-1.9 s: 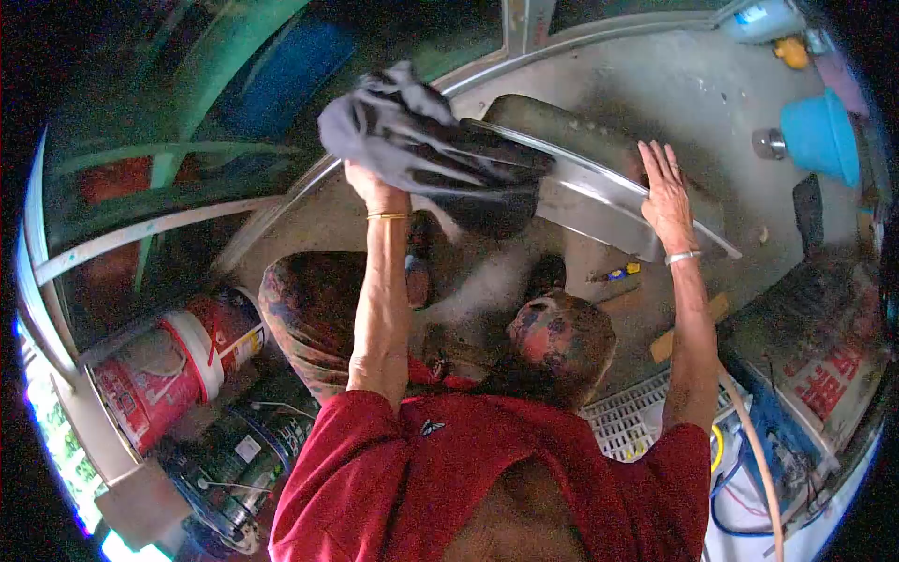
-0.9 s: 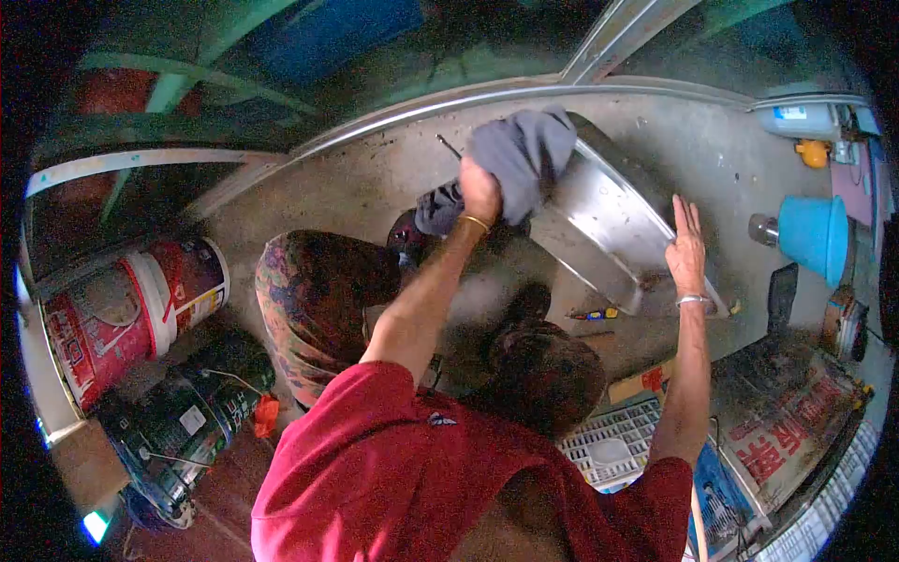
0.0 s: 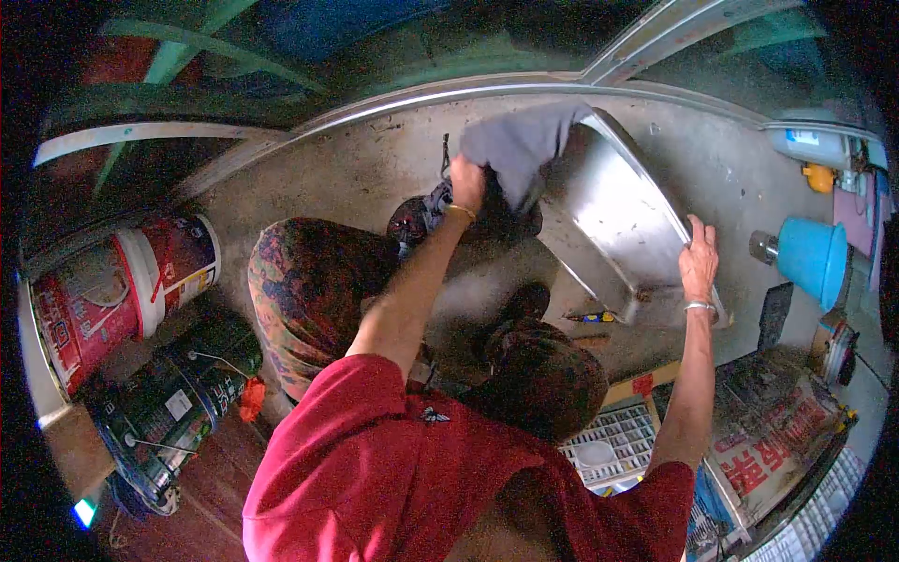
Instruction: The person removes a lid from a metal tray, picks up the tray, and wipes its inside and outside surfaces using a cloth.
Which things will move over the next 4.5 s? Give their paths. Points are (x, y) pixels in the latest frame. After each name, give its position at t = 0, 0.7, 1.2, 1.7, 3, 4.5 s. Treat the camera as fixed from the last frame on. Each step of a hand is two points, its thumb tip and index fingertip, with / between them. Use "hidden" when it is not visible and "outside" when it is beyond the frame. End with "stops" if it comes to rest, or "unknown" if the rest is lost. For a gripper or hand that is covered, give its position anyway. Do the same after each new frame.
stainless steel tray: (622, 225) (643, 244) (637, 223) (639, 231) stops
dark gray cloth: (506, 166) (584, 118) (549, 148) (559, 146) (631, 166) (597, 181)
left hand: (467, 149)/(474, 148) (598, 99)/(598, 69) (534, 138)/(528, 135) (597, 161)/(611, 146) (660, 134)/(657, 133) (626, 162)/(621, 157)
right hand: (695, 245)/(695, 215) (702, 274)/(705, 264) (677, 282)/(687, 261) (677, 283)/(685, 265) (691, 277)/(697, 257) (691, 275)/(697, 260)

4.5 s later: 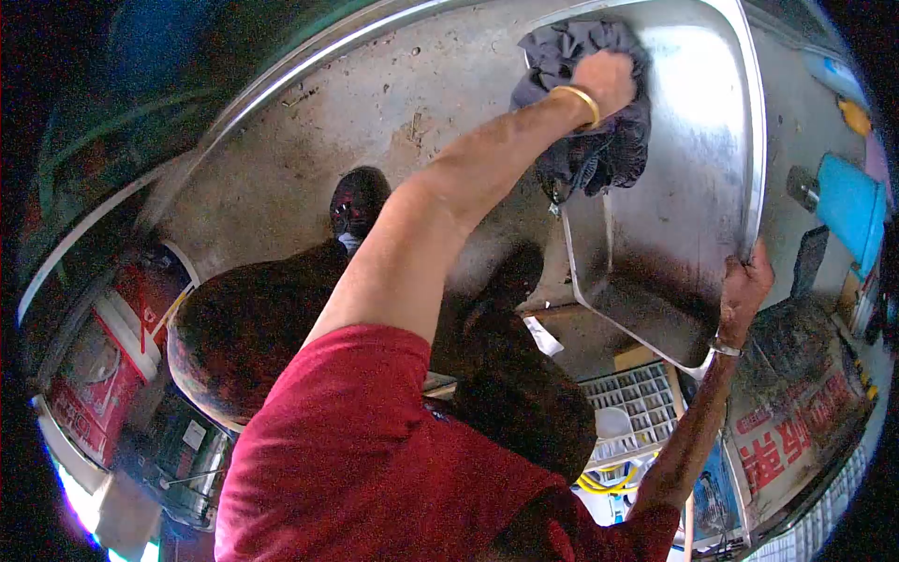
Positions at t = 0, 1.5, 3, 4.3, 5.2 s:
dark gray cloth: (590, 112) (587, 109) (561, 115) (578, 151) (575, 136)
left hand: (631, 83)/(624, 76) (611, 77)/(602, 72) (501, 56)/(490, 50) (577, 130)/(579, 122) (580, 106)/(581, 64)
right hand: (731, 258)/(739, 236) (737, 254)/(744, 231) (706, 279)/(724, 244) stops

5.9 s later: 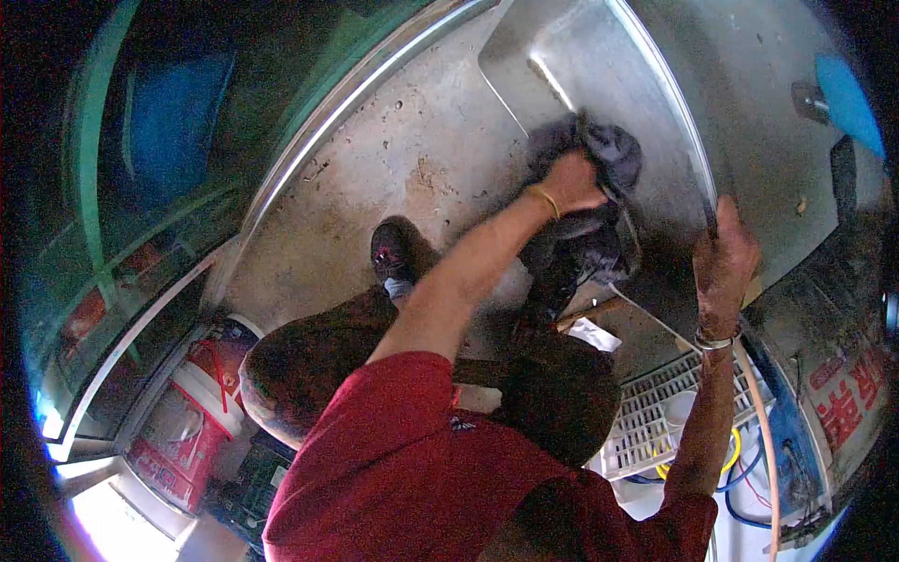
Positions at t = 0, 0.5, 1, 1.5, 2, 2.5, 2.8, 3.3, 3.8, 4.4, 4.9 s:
stainless steel tray: (629, 148) (632, 161) (629, 157) (642, 187) (654, 211) (639, 171) (633, 176) (632, 166) (631, 161) (632, 158) (608, 150)
dark gray cloth: (583, 190) (533, 129) (579, 195) (545, 207) (488, 132) (530, 178) (474, 131) (474, 114) (480, 102) (497, 98) (473, 117)
left hand: (595, 190)/(583, 177) (526, 81)/(524, 74) (595, 191)/(597, 182) (582, 238)/(575, 233) (568, 159)/(562, 152) (600, 264)/(594, 256) (514, 107)/(503, 105) (557, 103)/(542, 82) (563, 63)/(562, 47) (585, 55)/(583, 43) (553, 59)/(548, 56)
right hand: (708, 236)/(713, 204) (706, 240)/(714, 201) (705, 239)/(710, 203) (705, 237)/(710, 207) (703, 234)/(713, 205) (707, 233)/(715, 196) (716, 226)/(723, 193) (719, 230)/(725, 194) (719, 230)/(723, 188) (710, 235)/(715, 198) (705, 221)/(707, 219)

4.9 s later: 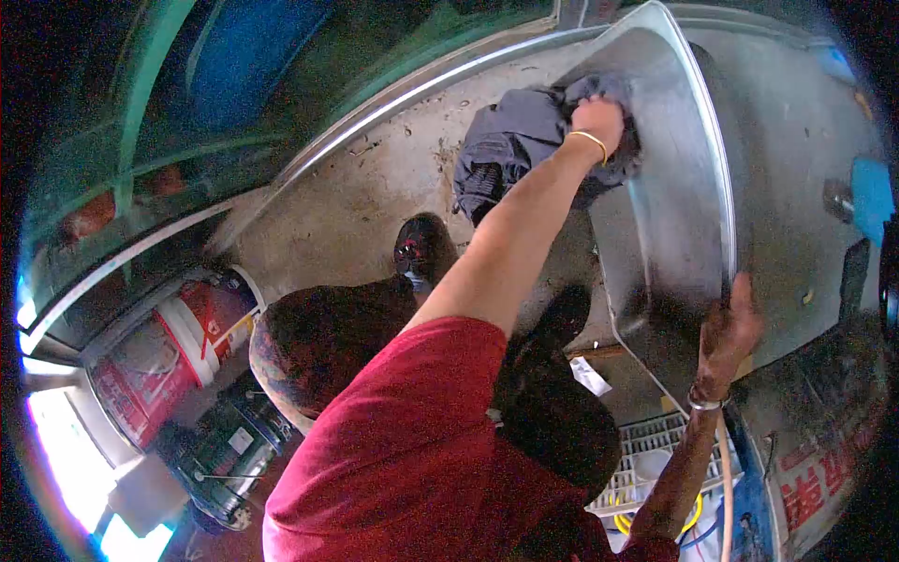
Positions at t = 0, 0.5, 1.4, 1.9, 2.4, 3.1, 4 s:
stainless steel tray: (657, 204) (669, 207) (666, 206) (668, 198) (666, 215) (666, 232) (667, 235)
dark gray cloth: (534, 140) (573, 131) (532, 159) (543, 165) (529, 189) (538, 187) (554, 191)
left hand: (622, 108)/(617, 104) (680, 108)/(678, 101) (616, 141)/(608, 110) (643, 150)/(643, 120) (619, 206)/(616, 195) (614, 135)/(610, 133) (683, 170)/(674, 159)
right hand: (727, 287)/(728, 286) (751, 281)/(748, 269) (725, 299)/(741, 271) (728, 295)/(737, 272) (722, 300)/(731, 276) (723, 299)/(740, 267) (730, 295)/(744, 262)

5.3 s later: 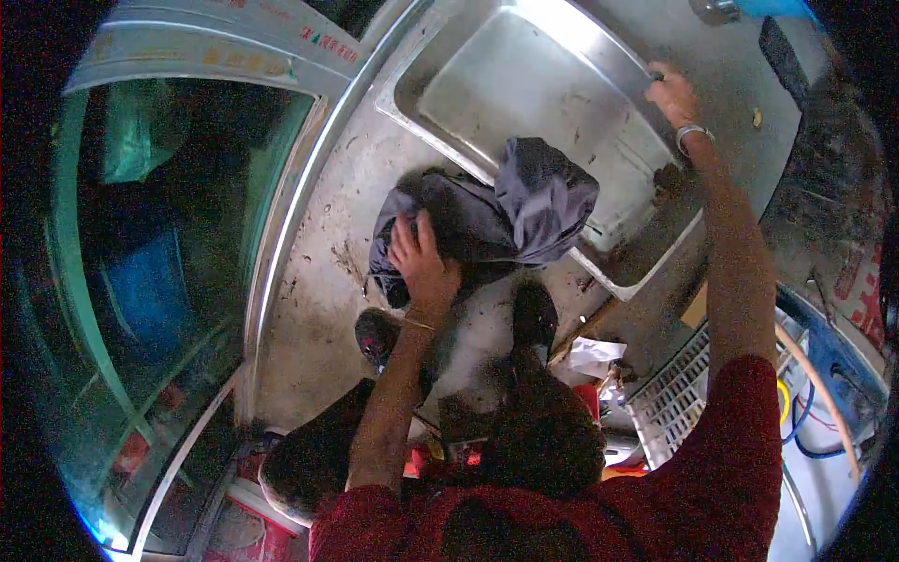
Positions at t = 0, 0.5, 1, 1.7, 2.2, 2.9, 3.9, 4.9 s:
stainless steel tray: (548, 133) (559, 136) (559, 136) (559, 178) (539, 182) (539, 176) (538, 164) (526, 158)
dark gray cloth: (485, 218) (505, 203) (679, 242) (549, 166) (638, 159) (586, 143) (531, 122) (512, 127)
left hand: (457, 253)/(435, 216) (550, 241)/(545, 203) (419, 106)/(385, 83) (413, 203)/(396, 202) (413, 194)/(394, 187) (412, 194)/(393, 190) (406, 191)/(387, 177) (407, 191)/(392, 185)
right hand: (652, 89)/(651, 69) (583, 237)/(553, 216) (746, 340)/(762, 315) (452, 200)/(452, 171) (607, 187)/(610, 161) (535, 136)/(542, 122) (458, 124)/(463, 123) (447, 102)/(454, 98)

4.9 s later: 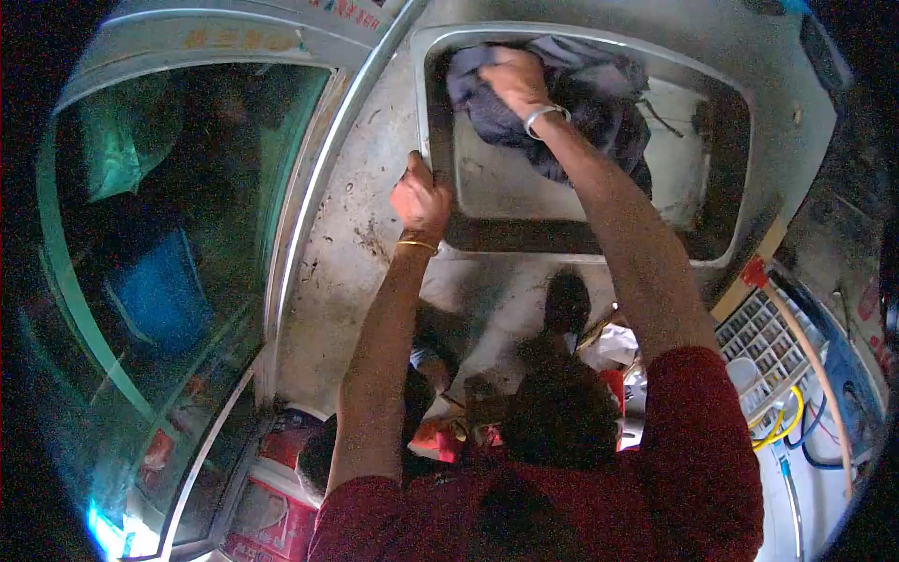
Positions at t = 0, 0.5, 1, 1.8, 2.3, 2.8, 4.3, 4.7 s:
dark gray cloth: (555, 105) (655, 139) (509, 105) (523, 111) (543, 128) (531, 112) (503, 140) (466, 132)
left hand: (439, 172)/(422, 166) (438, 171)/(420, 161) (439, 175)/(420, 165) (443, 172)/(423, 164) (441, 173)/(421, 161) (440, 172)/(422, 163) (401, 242)/(388, 202) (459, 195)/(438, 185)
right hand: (483, 75)/(490, 70) (676, 116)/(695, 97) (448, 50)/(464, 53) (487, 59)/(490, 71) (472, 118)/(474, 116) (400, 72)/(420, 70) (445, 199)/(420, 182) (404, 95)/(409, 63)

